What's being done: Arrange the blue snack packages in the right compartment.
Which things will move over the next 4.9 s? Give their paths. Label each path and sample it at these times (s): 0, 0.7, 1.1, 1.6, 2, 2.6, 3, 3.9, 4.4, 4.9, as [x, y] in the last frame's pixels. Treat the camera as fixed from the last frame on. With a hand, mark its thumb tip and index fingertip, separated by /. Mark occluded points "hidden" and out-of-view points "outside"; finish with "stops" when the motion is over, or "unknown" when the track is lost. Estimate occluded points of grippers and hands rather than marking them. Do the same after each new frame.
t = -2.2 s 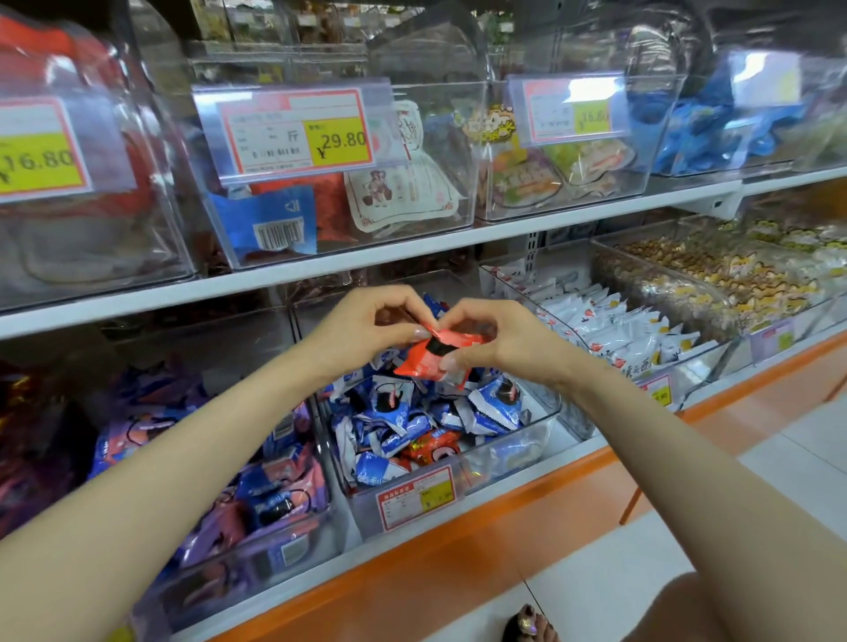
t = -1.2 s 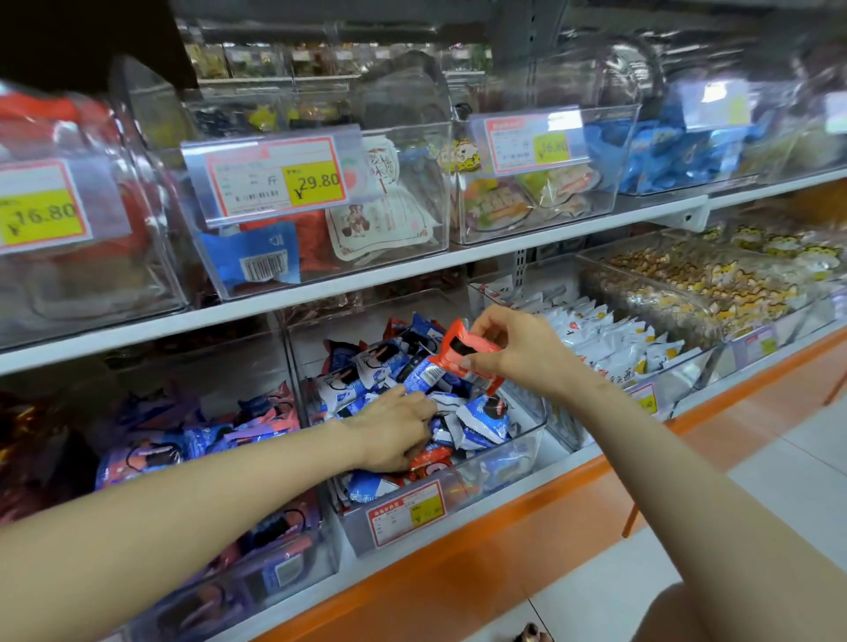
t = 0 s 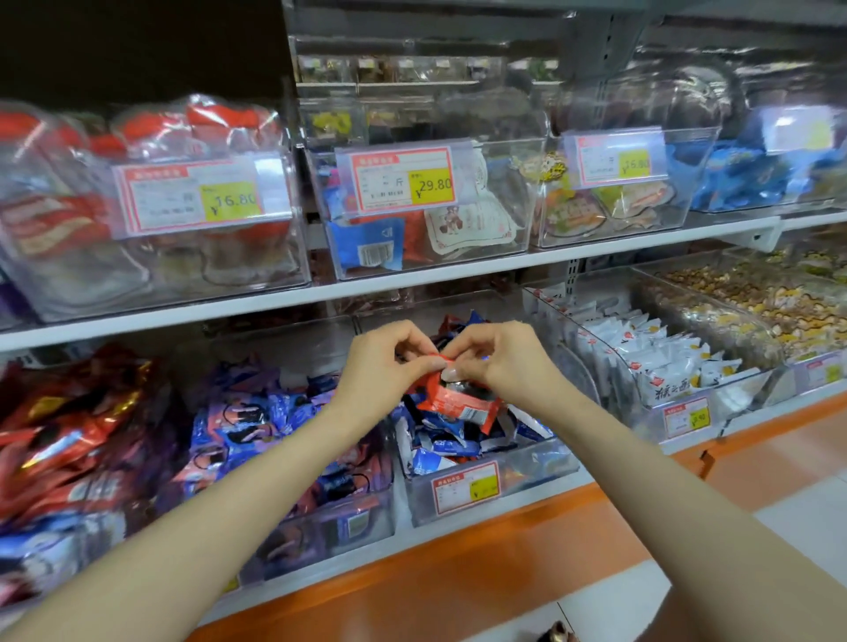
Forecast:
red snack packet: [461, 401] [334, 389] [327, 385] [146, 391] outside hidden hidden hidden hidden hidden
red snack packet: hidden hidden [436, 463] [436, 463] [436, 463] [436, 463] [436, 463] [436, 463] [433, 462] [463, 409]
left hand: [447, 363]/[438, 358] [295, 362]/[292, 363] [291, 358]/[283, 360] [69, 387]/[55, 402] outside [90, 469]/[73, 433] [200, 434]/[201, 408] [408, 439]/[402, 403] [406, 441]/[399, 405] [420, 432]/[422, 390]
right hand: [444, 375]/[443, 364] [412, 470]/[440, 451] [431, 366]/[444, 344] [350, 383]/[340, 375] [316, 399]/[306, 401] [316, 402]/[306, 408] [385, 374]/[373, 377] [470, 410]/[449, 393] [433, 462]/[416, 438] [472, 427]/[452, 384]

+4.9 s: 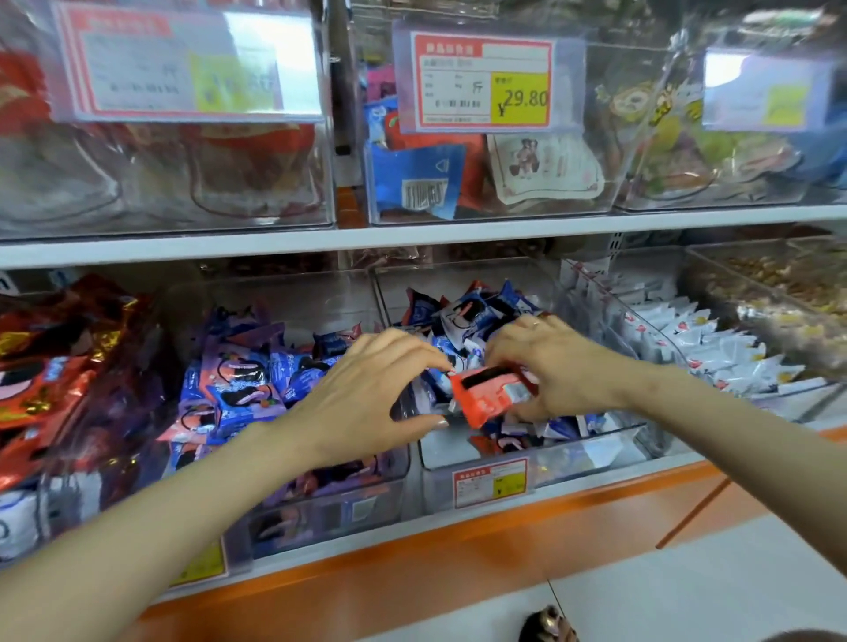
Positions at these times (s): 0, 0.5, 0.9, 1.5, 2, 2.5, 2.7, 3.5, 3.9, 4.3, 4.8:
red snack packet: [492, 393] [607, 362] [599, 362] [388, 381] outside outside stops
red snack packet: [486, 445] [501, 445] [517, 439] [217, 446] outside outside outside stops
left hand: [448, 421]/[450, 369] [500, 456]/[548, 438] [502, 448]/[535, 431] [248, 502]/[271, 429] outside outside [126, 405]/[141, 365] [419, 364]/[412, 344] [423, 360]/[417, 342] [416, 360]/[412, 341] [411, 370]/[409, 342]
right hand: [500, 415]/[480, 363] [601, 396]/[606, 346] [591, 391]/[596, 347] [382, 429]/[383, 355] outside [35, 377]/[49, 342] [240, 400]/[237, 368] [449, 408]/[433, 379] [461, 400]/[419, 371] [441, 354]/[420, 317] [460, 410]/[453, 378]

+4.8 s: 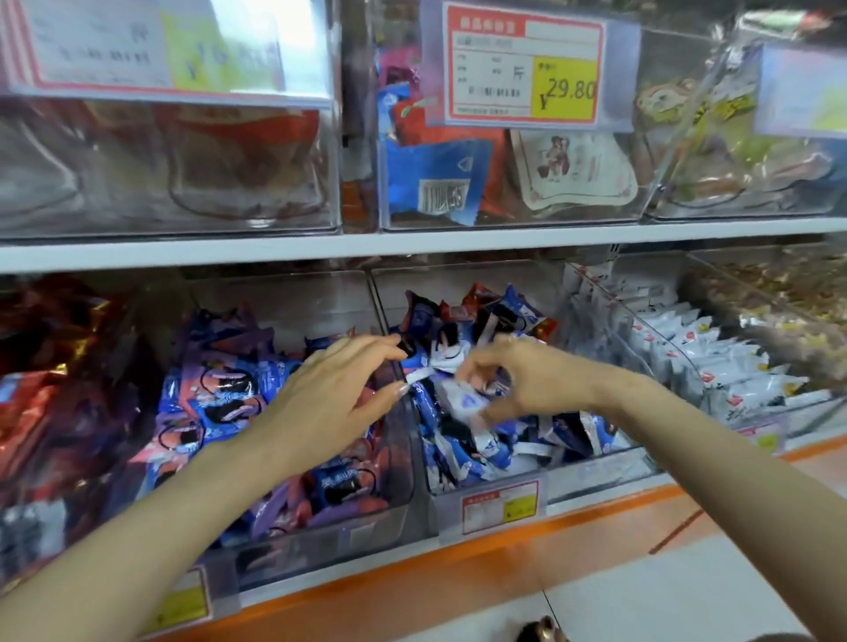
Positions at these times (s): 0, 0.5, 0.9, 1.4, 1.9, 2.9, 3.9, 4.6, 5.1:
pink and blue snack packet: hidden hidden hidden hidden [448, 362] [397, 372] [126, 438] [260, 406] hidden
blue and white snack packet: [466, 401] [476, 427] [484, 448] [484, 448] [484, 448] hidden hidden hidden hidden
left hand: [417, 385]/[414, 352] [412, 381]/[413, 351] [401, 393]/[413, 353] [411, 387]/[414, 352] [423, 370]/[420, 317] [380, 387]/[383, 357] [91, 461]/[77, 434] [281, 409]/[281, 371] [425, 385]/[410, 335]
right hand: [467, 427]/[459, 391] [436, 393]/[424, 338] [467, 379]/[468, 371] [469, 390]/[447, 336] [460, 389]/[444, 342] [412, 341]/[428, 293] [307, 410]/[304, 356] [399, 348]/[392, 318] [434, 344]/[428, 328]

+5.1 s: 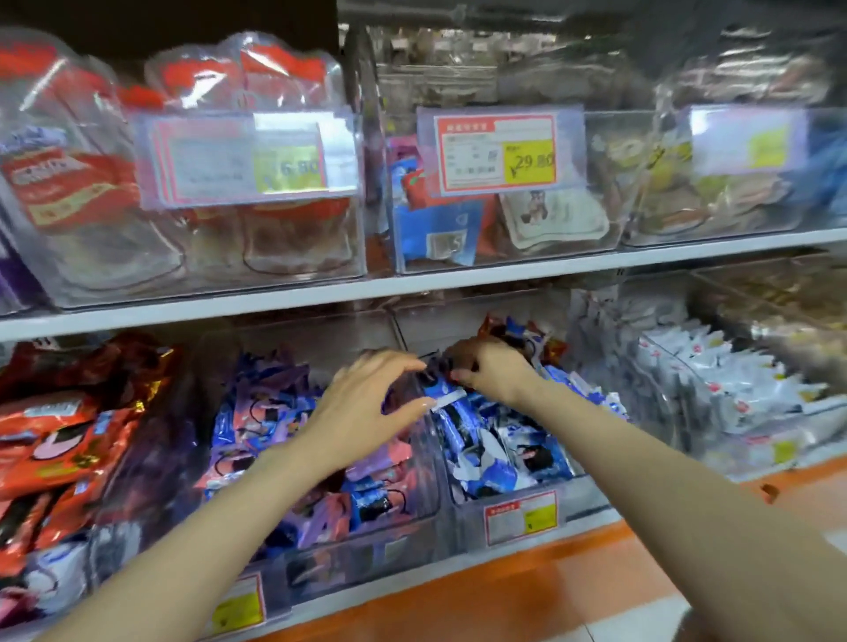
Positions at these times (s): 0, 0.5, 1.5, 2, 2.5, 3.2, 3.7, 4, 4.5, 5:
pink and blue snack packet: hidden [433, 381] [598, 371] [593, 354] [597, 352] [626, 341] [622, 346] [618, 349] stops
bunch of red snack packets: hidden hidden hidden hidden hidden [487, 384] [487, 384] [487, 384] [475, 376] [470, 365]
left hand: [442, 404]/[427, 363] [414, 390]/[407, 370] [486, 397]/[467, 356] [441, 393]/[441, 346] [487, 362]/[492, 315] [528, 352]/[530, 339] [512, 445]/[506, 441] [514, 388]/[512, 352] [492, 360]/[488, 354] [470, 346]/[466, 341]
right hand: [451, 372]/[445, 358] [432, 395]/[429, 363] [585, 386]/[593, 360] [579, 367]/[587, 344] [588, 364]/[584, 343] [613, 353]/[610, 328] [606, 357]/[603, 332] [601, 361]/[599, 338] stops

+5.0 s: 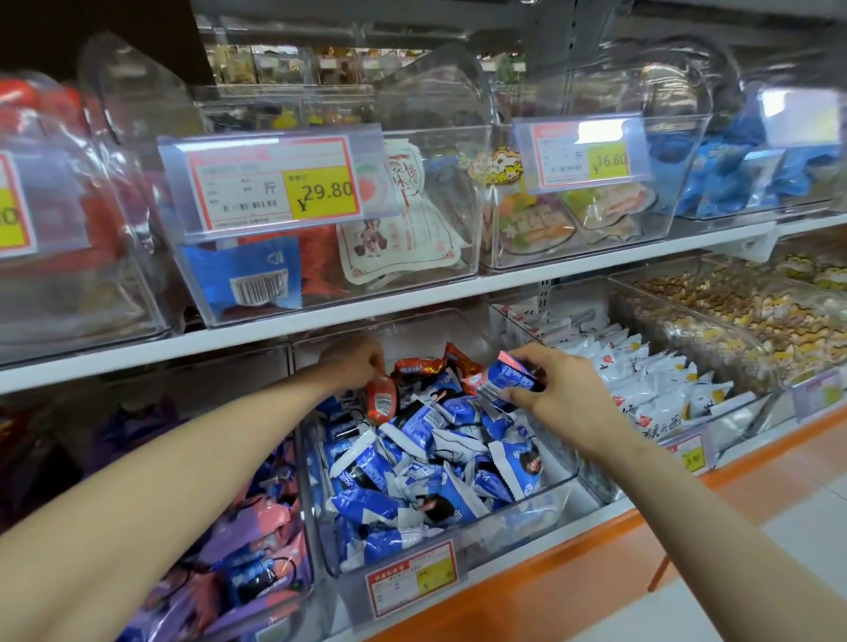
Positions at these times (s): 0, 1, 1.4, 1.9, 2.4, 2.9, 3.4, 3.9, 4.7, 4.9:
pink and blue snack packet: [506, 377] [533, 365] [532, 365] [531, 363] [522, 363] [464, 380] [249, 419] hidden hidden hidden
bunch of red snack packets: [381, 397] [432, 381] [446, 393] [462, 393] [448, 384] [301, 531] outside outside outside outside
left hand: [383, 375]/[381, 370] [439, 364]/[445, 376] [457, 386]/[484, 355] [473, 380]/[482, 362] [445, 372]/[452, 370] [318, 511]/[308, 508] outside outside outside outside
right hand: [501, 388]/[497, 361] [525, 374]/[527, 350] [525, 374]/[527, 349] [530, 371]/[532, 349] [518, 372]/[519, 344] [455, 399]/[461, 361] [239, 438]/[248, 393] [65, 503]/[63, 459] outside outside

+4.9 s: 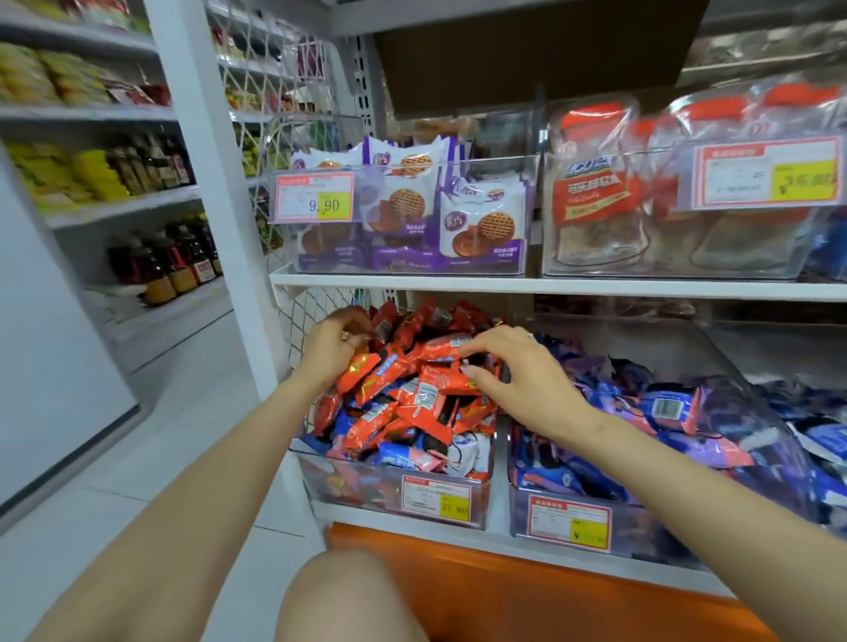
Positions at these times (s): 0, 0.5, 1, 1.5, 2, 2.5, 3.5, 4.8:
bunch of red snack packets: [364, 355] [352, 366] [351, 397] [358, 400] [366, 403] hidden hidden hidden
blue and white snack packet: hidden hidden hidden hidden hidden hidden outside [836, 389]
left hand: [365, 339]/[369, 330] [342, 332]/[343, 332] [348, 397]/[350, 380] [391, 381]/[390, 364] [700, 421]/[703, 377] [835, 430]/[780, 389] [819, 426]/[775, 394] [825, 426]/[781, 394]
right hand: [465, 366]/[456, 347] [480, 368]/[470, 354] [492, 380]/[475, 368] [523, 389]/[504, 373] [757, 409]/[744, 371] [837, 525]/[784, 442] outside [836, 378]/outside

